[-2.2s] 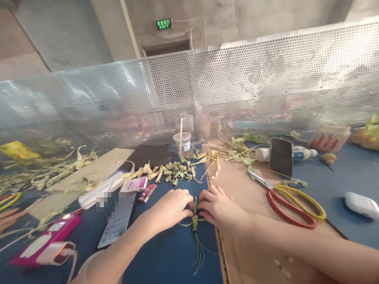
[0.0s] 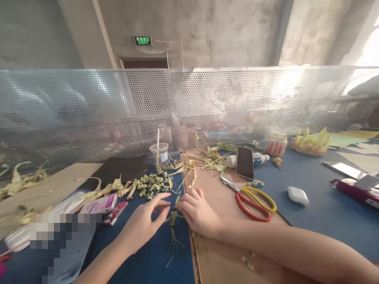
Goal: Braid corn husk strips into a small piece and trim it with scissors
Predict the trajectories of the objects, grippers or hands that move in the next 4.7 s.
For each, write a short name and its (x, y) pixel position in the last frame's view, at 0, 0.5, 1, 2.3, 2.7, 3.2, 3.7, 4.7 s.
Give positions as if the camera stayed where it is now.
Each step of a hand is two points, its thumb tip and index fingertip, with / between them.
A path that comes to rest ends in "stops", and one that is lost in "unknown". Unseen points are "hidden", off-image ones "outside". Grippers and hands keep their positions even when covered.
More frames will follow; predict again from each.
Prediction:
braided green corn husk piece: (174, 216) (171, 217) (173, 221) (172, 220) (172, 223) (170, 226) (169, 228) (172, 235)
scissors with red and yellow handles: (246, 196) (246, 196) (248, 194) (209, 215) (209, 217) (209, 219) (211, 220) (210, 227)
left hand: (167, 211)/(172, 200) (174, 216)/(179, 207) (176, 222)/(181, 207) (172, 212)/(172, 191) (174, 217)/(174, 197) (175, 216)/(176, 201) (173, 218)/(176, 201) (174, 231)/(180, 206)
right hand: (183, 210)/(178, 210) (217, 188)/(219, 192) (251, 196)/(252, 191) (216, 222)/(211, 209) (217, 224)/(212, 212) (220, 223)/(215, 215) (222, 225)/(217, 219) (222, 232)/(217, 226)

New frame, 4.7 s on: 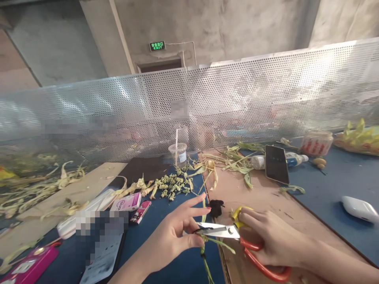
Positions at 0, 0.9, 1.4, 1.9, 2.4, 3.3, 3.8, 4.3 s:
braided green corn husk piece: (203, 243) (223, 255) (224, 257) (233, 272) (233, 272) (234, 274) (233, 275) (231, 276)
scissors with red and yellow handles: (241, 236) (246, 222) (247, 222) (245, 228) (250, 228) (250, 232) (251, 236) (255, 240)
left hand: (204, 239)/(208, 210) (228, 264)/(225, 224) (230, 264)/(227, 239) (238, 257)/(236, 255) (235, 252)/(231, 257) (228, 240)/(231, 264) (237, 251)/(234, 260) (233, 249)/(231, 262)
right hand: (256, 243)/(249, 236) (234, 246)/(231, 232) (233, 242)/(237, 235) (232, 242)/(234, 238) (240, 252)/(239, 229) (235, 246)/(236, 234) (232, 249)/(233, 231) (237, 255)/(238, 241)

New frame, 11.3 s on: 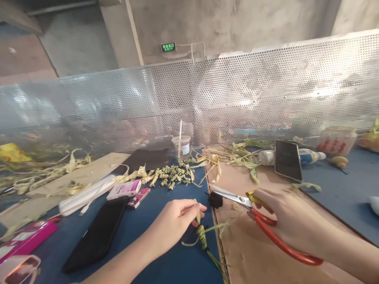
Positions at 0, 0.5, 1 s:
scissors with red and yellow handles: (252, 220) (252, 201) (249, 204)
left hand: (200, 204)/(207, 213) (200, 212)/(193, 227) (198, 225)/(195, 238)

